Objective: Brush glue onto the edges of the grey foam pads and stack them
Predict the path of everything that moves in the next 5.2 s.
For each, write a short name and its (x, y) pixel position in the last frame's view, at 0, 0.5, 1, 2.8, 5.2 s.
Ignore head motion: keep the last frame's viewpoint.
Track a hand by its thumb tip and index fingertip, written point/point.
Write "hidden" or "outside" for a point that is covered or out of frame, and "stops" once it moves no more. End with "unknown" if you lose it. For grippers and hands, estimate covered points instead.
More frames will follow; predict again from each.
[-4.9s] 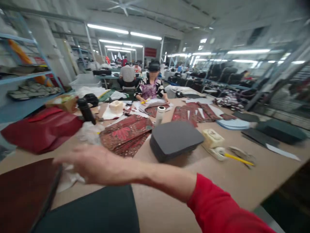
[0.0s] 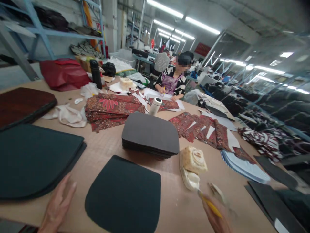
yellow-handled glue brush: (210, 205) (169, 125) (139, 130) (186, 120) (158, 144)
left hand: (74, 181)/(74, 172) (149, 149)/(153, 141) (151, 148)/(154, 143) (151, 146)/(153, 139) unknown
right hand: (204, 202)/(202, 197) (158, 122)/(160, 121) (126, 126)/(127, 128) (180, 115)/(181, 118) (147, 135)/(147, 140)

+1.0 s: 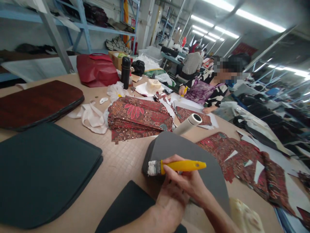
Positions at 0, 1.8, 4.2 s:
yellow-handled glue brush: (175, 166) (261, 159) outside
right hand: (164, 165)/(163, 164) (239, 153)/(236, 155) (203, 201)/(196, 202)

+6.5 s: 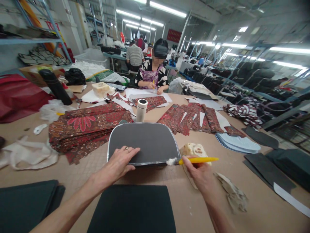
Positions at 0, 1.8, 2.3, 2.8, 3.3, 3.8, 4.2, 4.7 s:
yellow-handled glue brush: (192, 161) hidden outside hidden outside outside outside outside
dark green rounded panel: (132, 211) (132, 211) (136, 212) (136, 227) outside hidden hidden hidden
grey foam pad: (143, 143) hidden (304, 225) outside (210, 220) (152, 229) outside (135, 231)
left hand: (130, 167)/(139, 151) outside outside/(99, 223) outside/(93, 232) outside/(87, 232) unknown

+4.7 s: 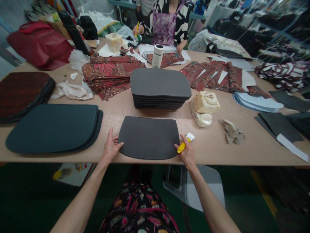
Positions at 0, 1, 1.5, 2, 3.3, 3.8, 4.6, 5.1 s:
yellow-handled glue brush: (185, 144) (183, 143) (182, 142) hidden (178, 131) (178, 137) stops
left hand: (124, 143)/(112, 128) (124, 144)/(114, 127) (143, 149)/(148, 141) (144, 149)/(148, 142) (140, 148)/(147, 142) (165, 120)/(168, 120) (167, 119)/(166, 121) (168, 121)/(168, 119)

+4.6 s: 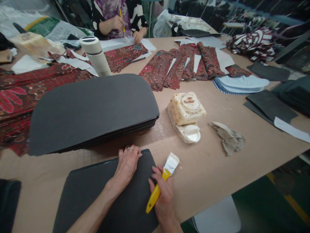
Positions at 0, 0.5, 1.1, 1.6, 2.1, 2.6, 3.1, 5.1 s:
yellow-handled glue brush: (162, 183) (163, 183) (152, 171) (150, 174) (152, 174) (152, 173) (150, 173) hidden
dark green rounded panel: (7, 206) (7, 206) (7, 206) (7, 206) (7, 206) (7, 206) (7, 206) outside
left hand: (140, 153)/(140, 156) (141, 160)/(141, 154) (72, 198)/(70, 184) (61, 202)/(61, 198) (58, 201)/(65, 197) (59, 200)/(66, 199) (59, 199)/(67, 181) outside
right hand: (153, 180)/(151, 177) (151, 185)/(151, 181) (139, 179)/(144, 172) (138, 181)/(143, 174) (140, 181)/(148, 174) (140, 179)/(147, 172) (138, 180)/(144, 173) unknown

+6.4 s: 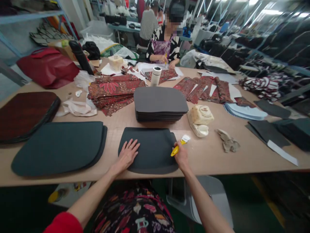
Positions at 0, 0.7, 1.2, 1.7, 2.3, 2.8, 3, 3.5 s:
yellow-handled glue brush: (180, 146) (191, 146) (176, 85) (139, 89) (139, 78) (151, 75) (164, 75) (189, 80)
left hand: (137, 151)/(140, 145) (141, 155)/(144, 147) (161, 114)/(162, 108) (159, 113)/(162, 109) (159, 112)/(161, 109) (156, 112)/(160, 108) (155, 112)/(160, 107) (150, 112)/(160, 107)
right hand: (173, 148)/(174, 146) (186, 149)/(184, 148) (168, 82)/(165, 84) (133, 90)/(133, 93) (134, 78)/(136, 82) (146, 75)/(147, 78) (159, 75)/(160, 79) (183, 79)/(183, 83)

